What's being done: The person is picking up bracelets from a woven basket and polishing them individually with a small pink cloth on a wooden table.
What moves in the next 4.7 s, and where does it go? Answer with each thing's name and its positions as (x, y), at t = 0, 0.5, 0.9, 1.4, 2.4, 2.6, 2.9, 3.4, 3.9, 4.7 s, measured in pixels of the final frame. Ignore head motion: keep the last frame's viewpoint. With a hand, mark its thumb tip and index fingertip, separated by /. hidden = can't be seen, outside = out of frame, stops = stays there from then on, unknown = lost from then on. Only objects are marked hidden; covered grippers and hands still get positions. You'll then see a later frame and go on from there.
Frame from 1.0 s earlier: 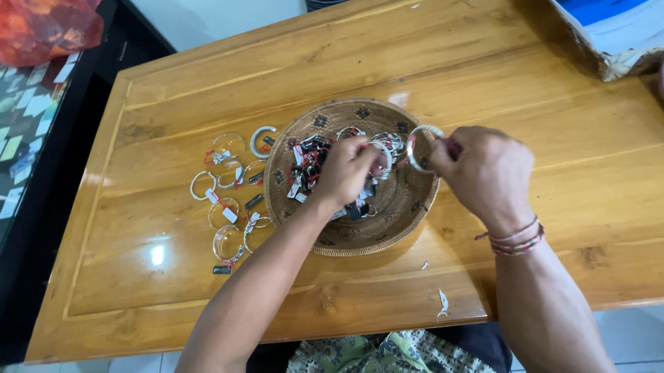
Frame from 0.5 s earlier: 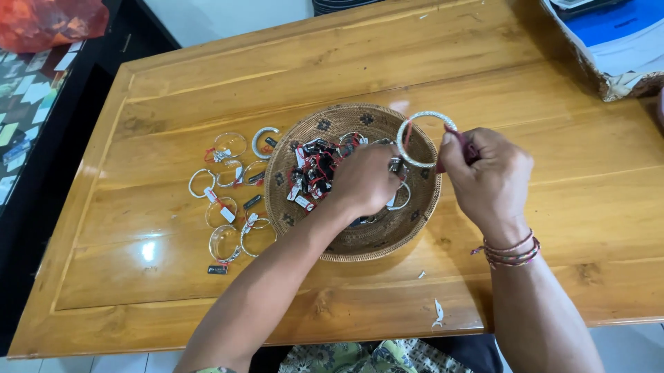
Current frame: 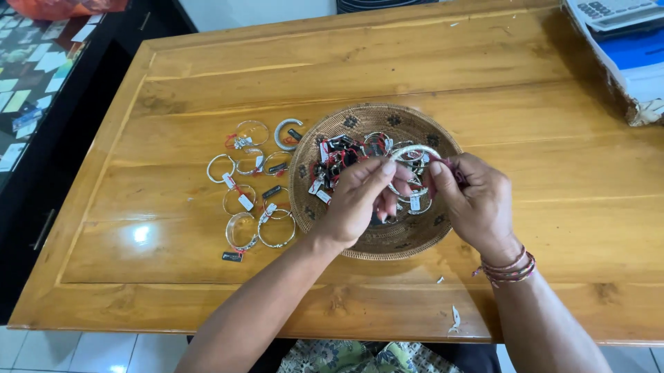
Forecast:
thick patterned silver bangle: (414, 171) (368, 181) (363, 186) (379, 191) (354, 185) (355, 187) (362, 195) (361, 198) (376, 201) (363, 186)
small pink polishing cloth: (448, 172) (396, 192) (365, 200) (375, 193) (392, 197) (393, 203) (386, 207) (385, 203) (385, 201) (389, 197)
left hand: (393, 166)/(410, 174) (375, 201)/(381, 205) (372, 205)/(370, 215) (374, 209)/(380, 214) (352, 192)/(366, 196) (357, 191)/(368, 190) (369, 197)/(371, 203) (362, 190)/(366, 199) (368, 197)/(378, 208) (375, 214)/(375, 226)
right hand: (433, 165)/(434, 175) (422, 176)/(411, 169) (378, 193)/(378, 191) (387, 184)/(385, 202) (398, 183)/(390, 180) (393, 192)/(382, 191) (398, 190)/(386, 186) (394, 190)/(380, 182) (396, 190)/(397, 187) (385, 193)/(386, 211)

